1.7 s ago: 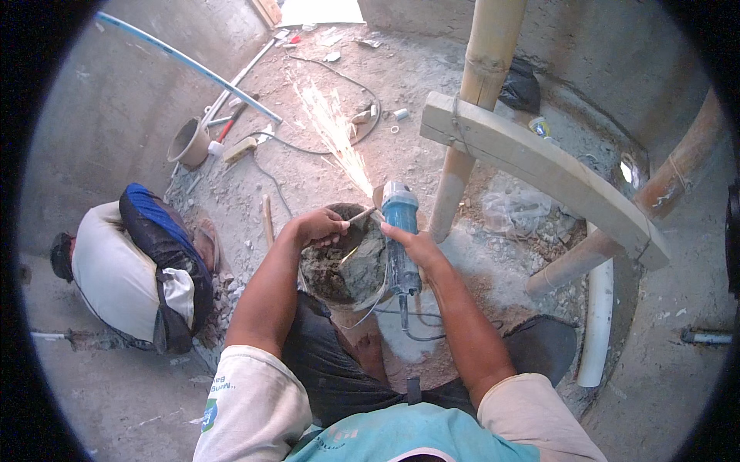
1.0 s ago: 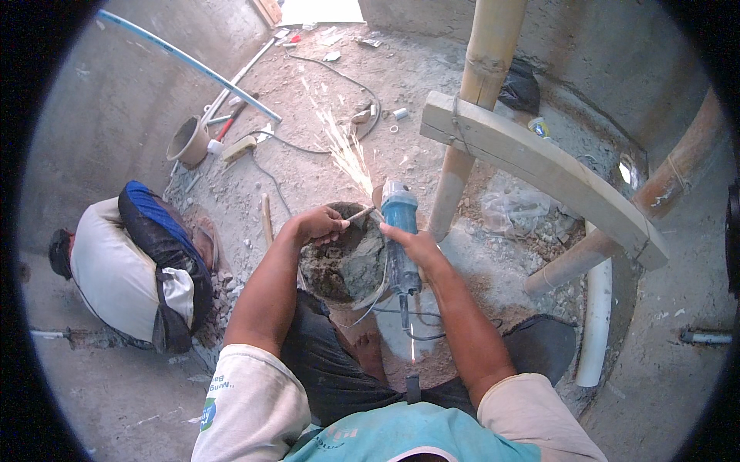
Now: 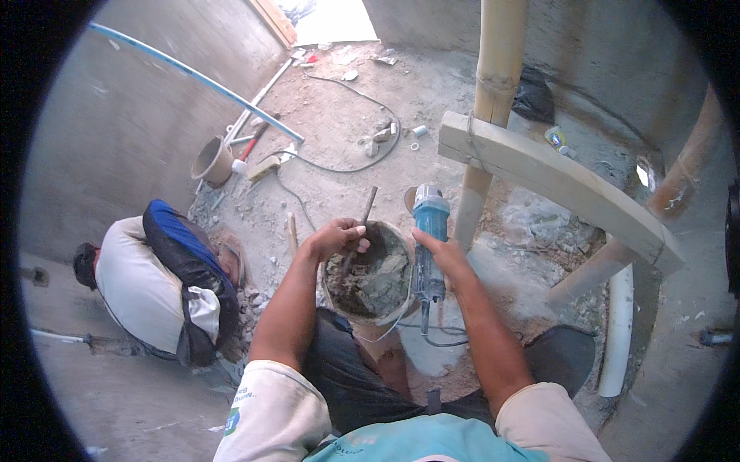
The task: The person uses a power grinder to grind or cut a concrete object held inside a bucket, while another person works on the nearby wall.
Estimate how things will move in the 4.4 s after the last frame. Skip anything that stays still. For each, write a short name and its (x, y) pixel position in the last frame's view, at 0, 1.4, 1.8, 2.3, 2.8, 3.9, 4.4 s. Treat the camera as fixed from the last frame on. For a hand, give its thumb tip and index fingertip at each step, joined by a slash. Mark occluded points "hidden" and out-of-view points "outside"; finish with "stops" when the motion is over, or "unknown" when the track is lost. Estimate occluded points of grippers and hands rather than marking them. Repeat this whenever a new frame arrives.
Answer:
blue angle grinder: (430, 236) (413, 233) (412, 235) (412, 234) (413, 236) (427, 249) (423, 254)
metal chisel rod: (360, 230) (373, 238) (372, 243) stops
left hand: (363, 228)/(365, 235) (382, 242)/(383, 241) (380, 244)/(383, 242) (379, 243)/(382, 242) (378, 244)/(383, 242) (377, 245)/(368, 259) (375, 246)/(363, 259)
right hand: (416, 233)/(422, 246) (395, 241)/(399, 243) (395, 241)/(400, 244) (395, 240)/(399, 243) (396, 240)/(401, 246) (413, 249)/(419, 257) (408, 256)/(416, 263)

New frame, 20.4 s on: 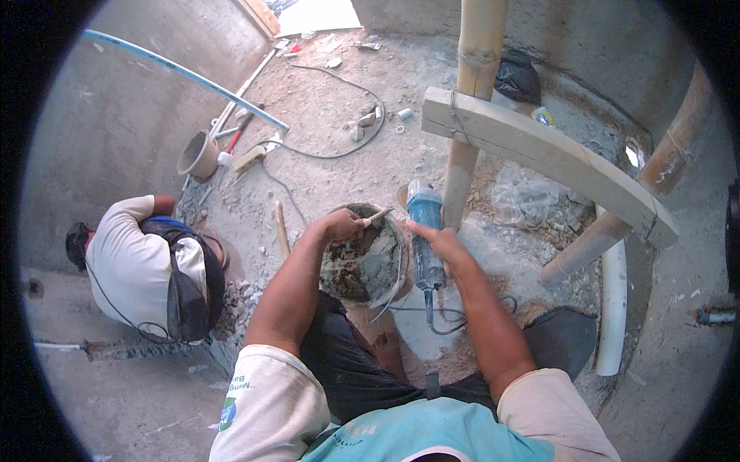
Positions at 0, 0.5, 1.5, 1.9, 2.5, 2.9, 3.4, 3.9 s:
metal chisel rod: (368, 221) (362, 242) (371, 243) stops
left hand: (370, 224)/(357, 237) (379, 227)/(370, 248) (380, 228)/(375, 250) stops

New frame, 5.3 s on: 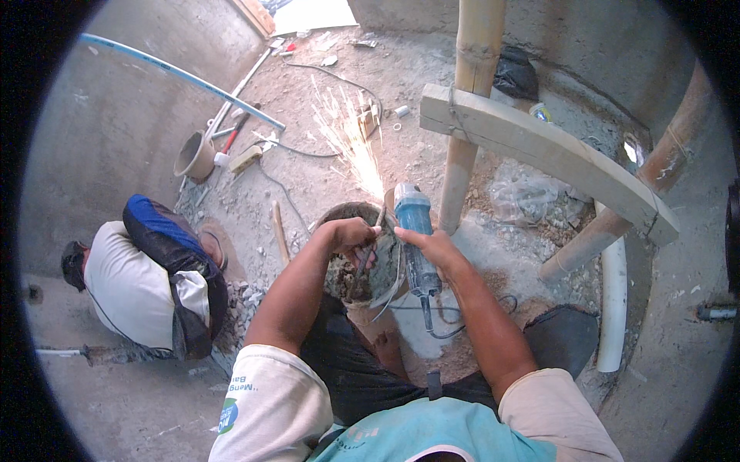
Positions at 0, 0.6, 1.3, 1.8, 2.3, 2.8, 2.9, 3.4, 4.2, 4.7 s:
metal chisel rod: (370, 245) (370, 243) (369, 242) (369, 241) (369, 239) (362, 226) stops
left hand: (379, 229)/(374, 251) (379, 228)/(376, 251) (378, 228)/(373, 250) (379, 228)/(374, 249) (378, 228)/(373, 249) (371, 223)/(358, 242) stops

